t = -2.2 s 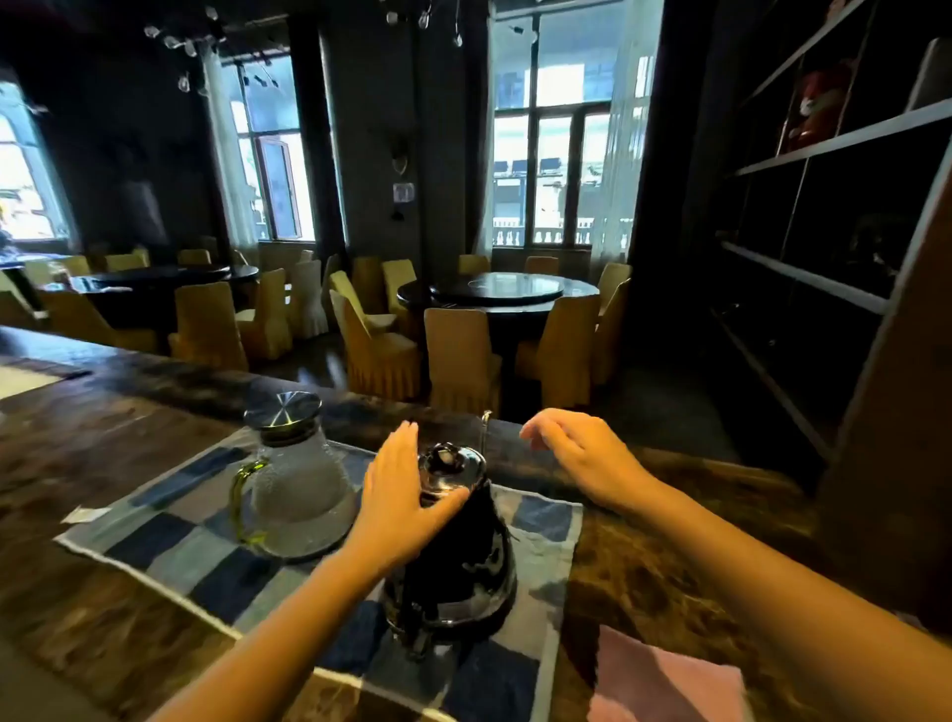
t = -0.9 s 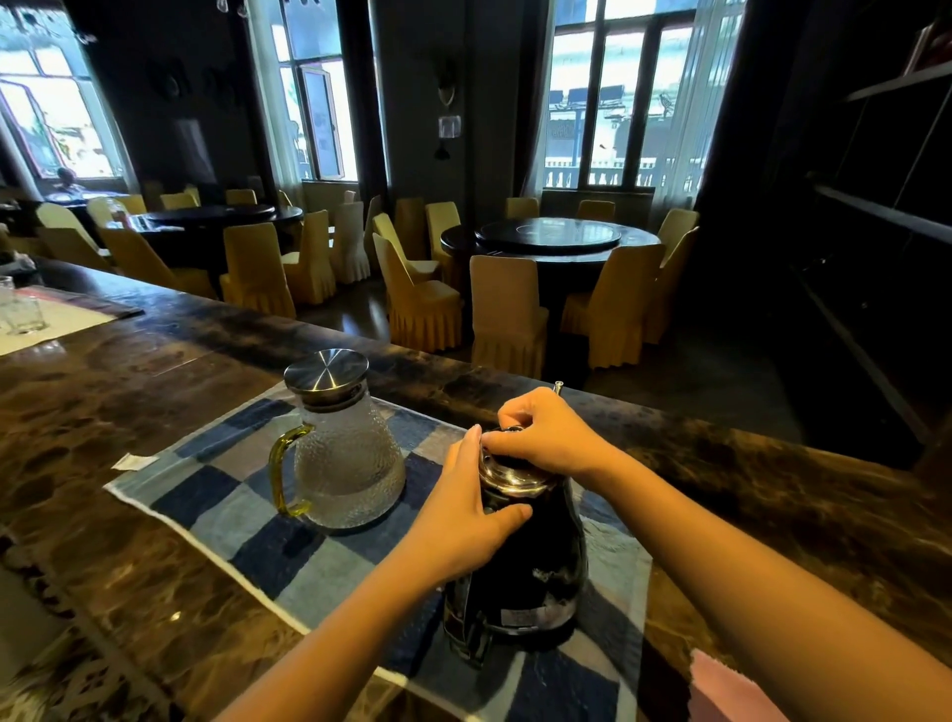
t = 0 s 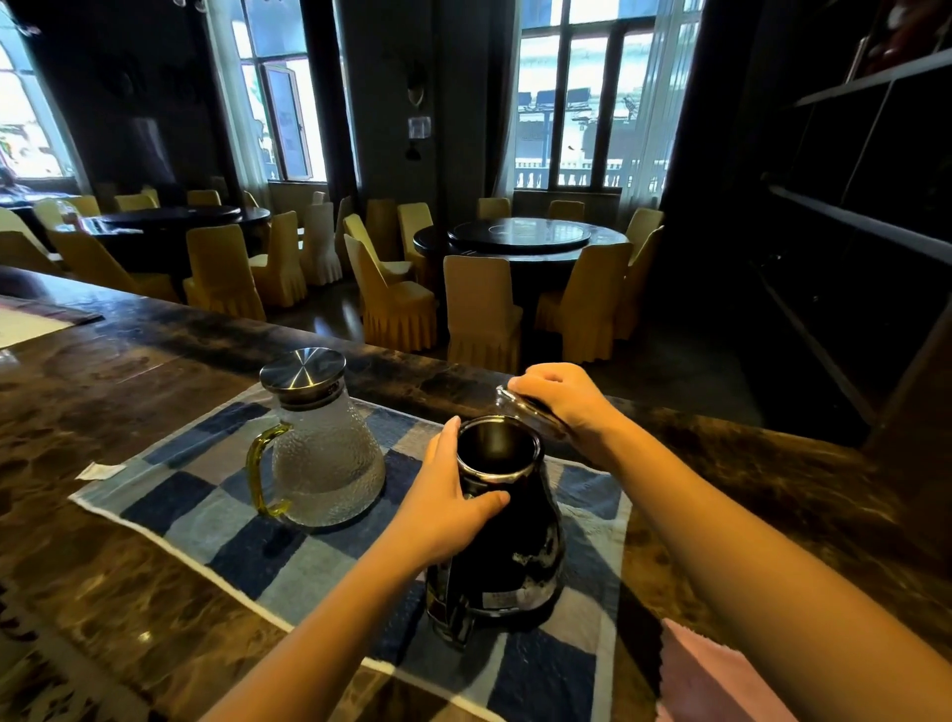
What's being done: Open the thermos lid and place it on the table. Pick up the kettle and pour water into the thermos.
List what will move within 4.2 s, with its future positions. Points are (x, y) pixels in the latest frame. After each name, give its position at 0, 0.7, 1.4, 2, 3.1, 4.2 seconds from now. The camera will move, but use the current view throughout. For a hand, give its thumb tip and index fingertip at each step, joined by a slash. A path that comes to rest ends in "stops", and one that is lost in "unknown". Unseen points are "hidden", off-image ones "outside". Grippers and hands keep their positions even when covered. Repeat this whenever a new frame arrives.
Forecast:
round metal thermos lid: (533, 409) (668, 549) (678, 556) stops
glass kettle with yellow handle: (320, 447) (320, 447) (320, 447) (304, 445) (318, 442) (627, 355)
left hand: (510, 490)/(464, 406) (508, 487)/(468, 411) (506, 491)/(472, 446) (224, 460)/(231, 445) (304, 436)/(312, 395) (600, 357)/(580, 319)
right hand: (506, 383)/(533, 403) (659, 533)/(679, 546) (540, 444)/(532, 420) (275, 433)/(276, 454) (329, 399)/(316, 427) (597, 215)/(658, 239)

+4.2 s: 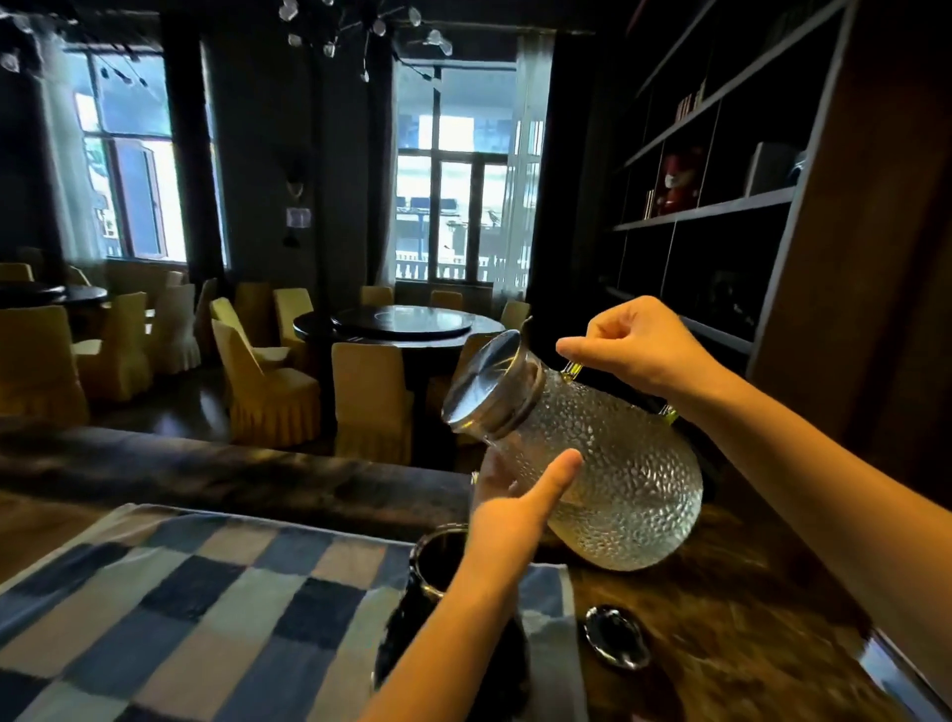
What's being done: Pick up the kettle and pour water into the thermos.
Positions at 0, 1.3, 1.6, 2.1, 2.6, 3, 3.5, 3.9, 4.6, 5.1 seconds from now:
glass kettle with yellow handle: (588, 459) (603, 522) (599, 511) (593, 508) (589, 504) (590, 506) (589, 508) (586, 505) (605, 528) (621, 560)
left hand: (582, 468)/(546, 428) (586, 517)/(589, 523) (581, 508)/(573, 506) (578, 521)/(577, 512) (584, 516)/(578, 505) (580, 509)/(589, 519) (573, 523)/(574, 515) (570, 516)/(570, 517) (584, 530)/(587, 531) (608, 562)/(582, 536)
right hand: (552, 339)/(611, 362) (504, 434)/(556, 438) (496, 429)/(548, 429) (491, 428)/(539, 423) (487, 429)/(539, 421) (487, 428)/(540, 420) (485, 432)/(538, 424) (486, 429)/(539, 422) (497, 437)/(552, 439) (559, 458)/(614, 476)

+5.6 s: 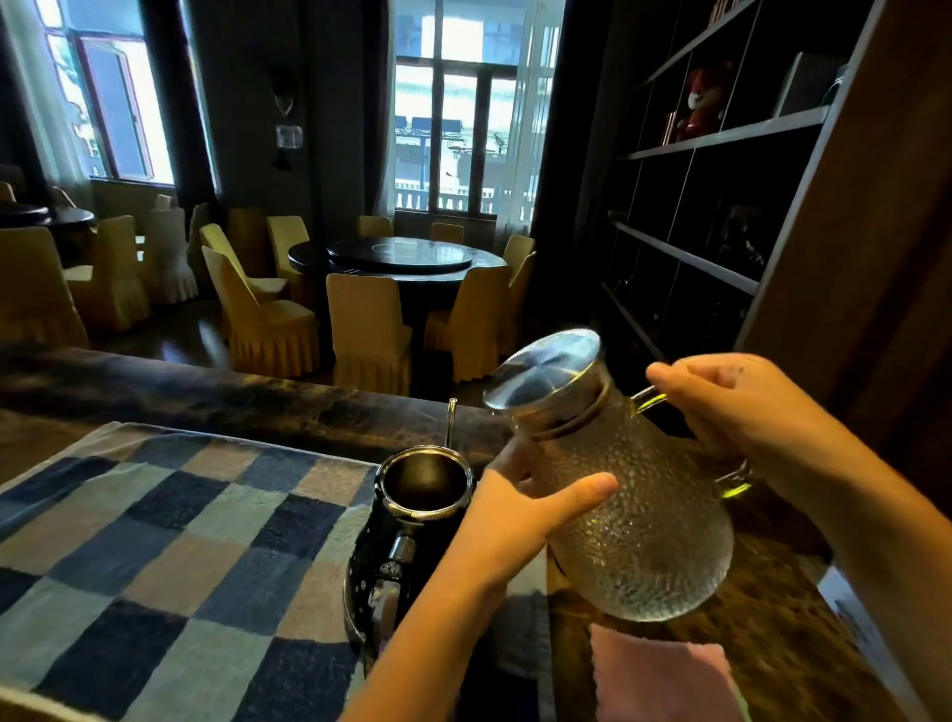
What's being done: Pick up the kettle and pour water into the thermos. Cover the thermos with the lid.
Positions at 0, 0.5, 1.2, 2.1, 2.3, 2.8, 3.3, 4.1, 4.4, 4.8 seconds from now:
round metal thermos lid: (589, 557) (589, 557) (589, 557) (589, 557) (589, 557) (589, 557) (580, 553) (434, 462) (423, 480) (420, 487)
glass kettle with yellow handle: (613, 488) (397, 361) (206, 455) (186, 473) (187, 481) stops
left hand: (614, 491)/(581, 428) (350, 341)/(372, 294) (171, 429)/(205, 394) (129, 439)/(146, 415) (95, 447)/(118, 428) (213, 485)/(228, 489) (362, 548)/(401, 595) (407, 555)/(407, 616) stops
right hand: (647, 371)/(684, 425) (427, 244)/(460, 318) (164, 441)/(138, 477) (93, 500)/(105, 491) (116, 468)/(132, 451) (524, 424)/(513, 424) (571, 541)/(583, 537) (406, 430)/(451, 449) (385, 445)/(432, 464) (387, 447)/(414, 471)

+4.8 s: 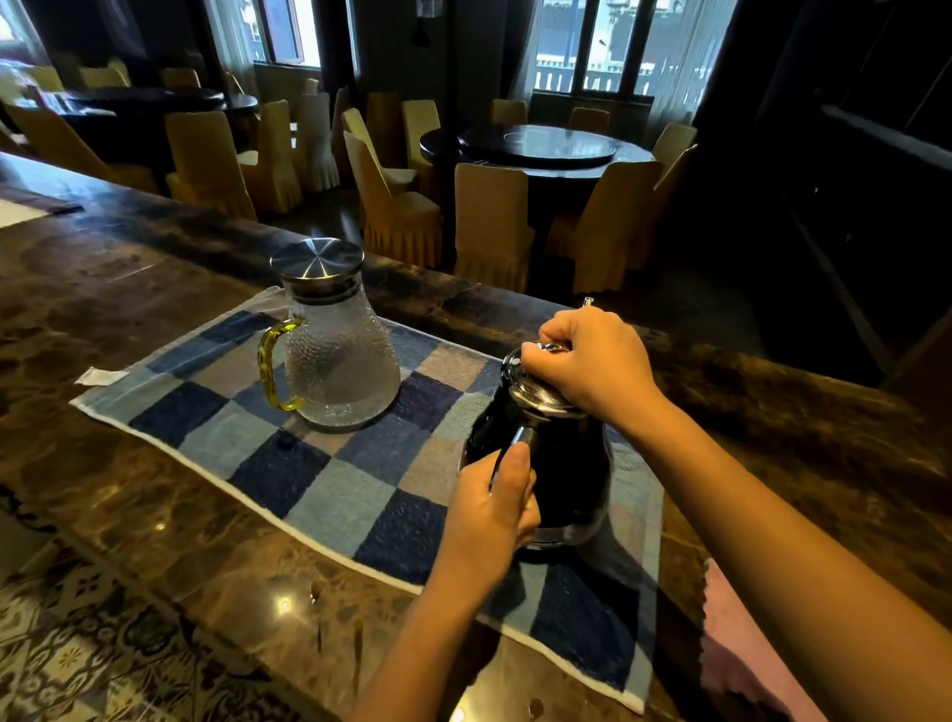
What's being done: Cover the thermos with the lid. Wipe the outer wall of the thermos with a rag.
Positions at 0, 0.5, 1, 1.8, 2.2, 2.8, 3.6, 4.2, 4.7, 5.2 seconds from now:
pink and green rag: (748, 648) (748, 648) (754, 643) (711, 441) (567, 385) (597, 436) (570, 452) (584, 431) (561, 436) (566, 449)
left hand: (531, 444)/(527, 500) (456, 424)/(522, 472) (572, 311)/(586, 297) (612, 361)/(617, 367) (613, 360)/(617, 362) (622, 369)/(624, 365) (597, 426)/(626, 360) (595, 422)/(623, 363) (603, 419)/(625, 359) (608, 423)/(628, 364)
right hand: (518, 339)/(544, 369) (521, 344)/(547, 360) (756, 640)/(763, 641) (804, 398)/(745, 375) (608, 378)/(579, 362) (609, 444)/(609, 426) (642, 426)/(613, 437) (616, 384)/(584, 404) (596, 446)/(616, 408) (554, 472)/(614, 432)

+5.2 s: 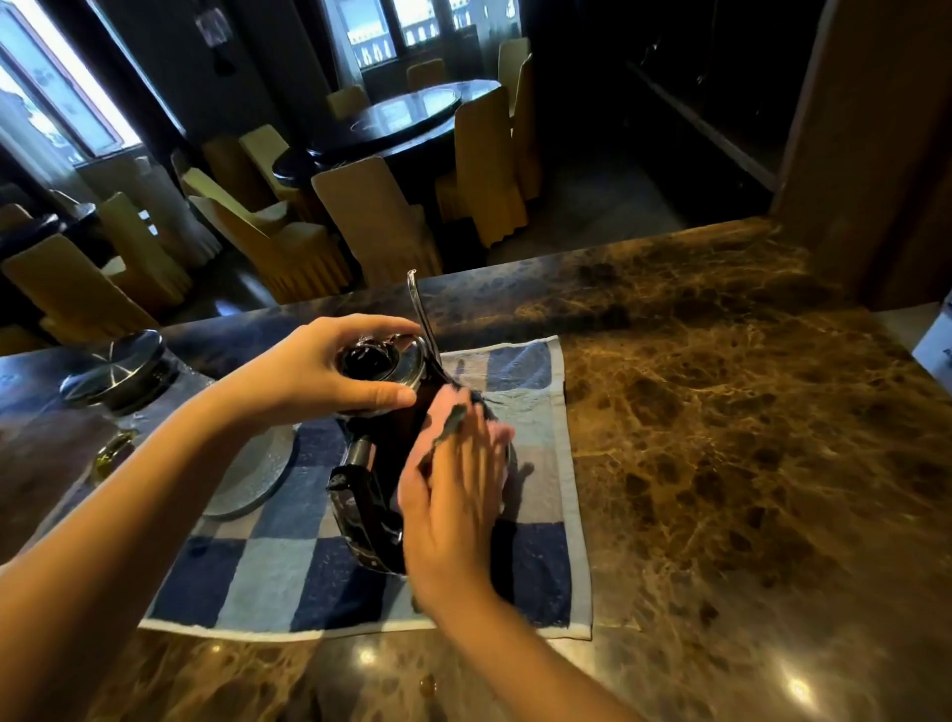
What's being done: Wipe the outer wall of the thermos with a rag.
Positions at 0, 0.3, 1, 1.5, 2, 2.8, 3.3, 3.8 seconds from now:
pink and green rag: (445, 424) (435, 482) (444, 370) (448, 393) (432, 440) (439, 472) (438, 448) (438, 501)
right hand: (413, 462)/(453, 395) (389, 527)/(430, 453) (432, 343)/(418, 345) (458, 345)/(436, 368) (442, 408)/(449, 350) (383, 492)/(478, 367) (381, 463)/(423, 329) (442, 425)/(455, 362)

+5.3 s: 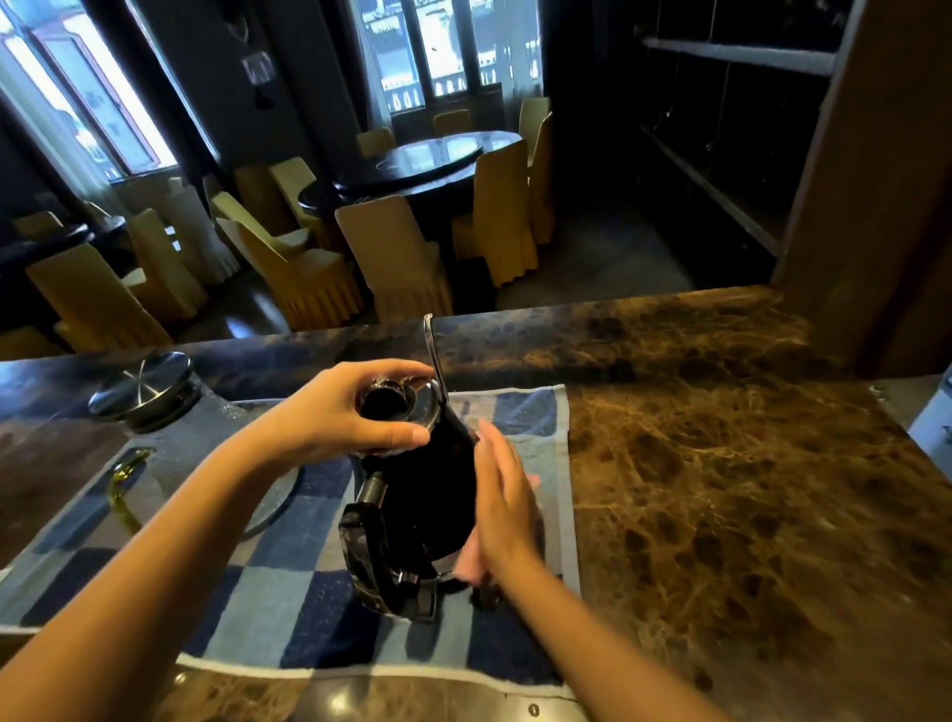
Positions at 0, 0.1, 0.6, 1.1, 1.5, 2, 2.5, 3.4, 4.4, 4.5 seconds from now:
pink and green rag: (474, 551) (501, 494) (471, 560) (497, 457) (485, 488) (449, 397) (350, 337) (314, 520) (397, 572) (388, 560)
left hand: (429, 436)/(443, 368) (429, 430)/(445, 365) (430, 429)/(443, 366) (431, 424)/(440, 363) (430, 424)/(440, 365) (432, 431)/(418, 354) (280, 323)/(323, 281) (221, 487)/(344, 458) (374, 529)/(388, 566) (359, 489)/(389, 543)
right hand: (478, 441)/(472, 418) (478, 403)/(445, 422) (485, 453)/(477, 442) (498, 405)/(488, 420) (470, 475)/(493, 446) (452, 364)/(417, 370) (347, 265)/(307, 284) (329, 395)/(329, 413) (334, 477)/(320, 432) (330, 476)/(320, 433)

